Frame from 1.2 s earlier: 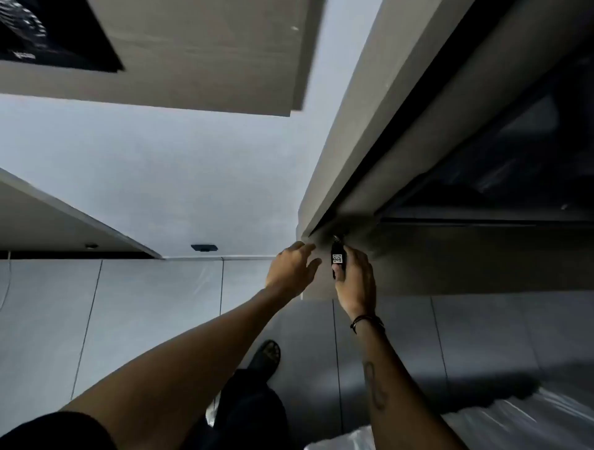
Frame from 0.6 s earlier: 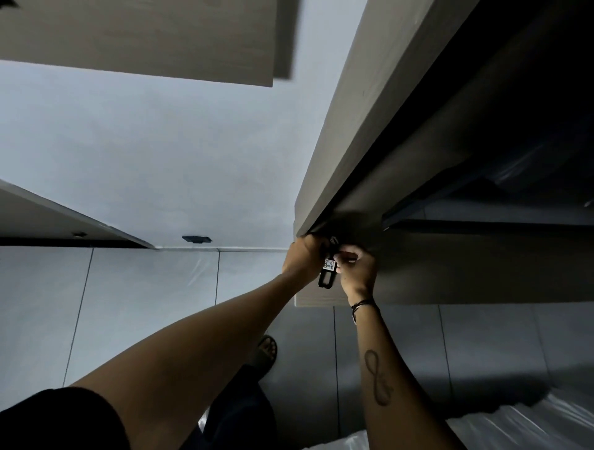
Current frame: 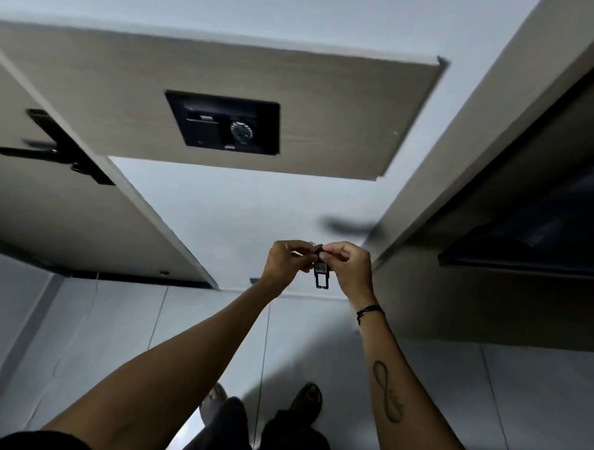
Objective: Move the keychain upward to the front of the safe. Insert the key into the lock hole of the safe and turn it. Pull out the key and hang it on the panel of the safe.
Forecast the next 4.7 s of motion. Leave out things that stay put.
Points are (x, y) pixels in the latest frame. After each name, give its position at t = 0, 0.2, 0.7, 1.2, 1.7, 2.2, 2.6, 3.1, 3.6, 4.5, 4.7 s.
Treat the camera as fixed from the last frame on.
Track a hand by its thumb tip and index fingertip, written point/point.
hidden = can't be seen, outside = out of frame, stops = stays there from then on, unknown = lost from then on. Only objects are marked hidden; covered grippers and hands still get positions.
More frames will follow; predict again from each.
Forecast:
keychain with black QR-code tag and silver key: (321, 266) (282, 240) (204, 173) (164, 69) outside outside outside (166, 42) (186, 89) (192, 103) (195, 108)
left hand: (314, 261)/(316, 256) (276, 234)/(276, 228) (197, 164)/(189, 153) (157, 55)/(149, 15) outside outside outside (148, 24)/(148, 13) (169, 77)/(174, 65) (178, 90)/(182, 80) (181, 96)/(183, 87)
right hand: (323, 259)/(323, 253) (288, 230)/(289, 224) (216, 157)/(220, 147) (171, 41)/(173, 25) outside outside outside (173, 17)/(176, 3) (198, 80)/(193, 65) (207, 92)/(208, 82) (205, 100)/(204, 90)

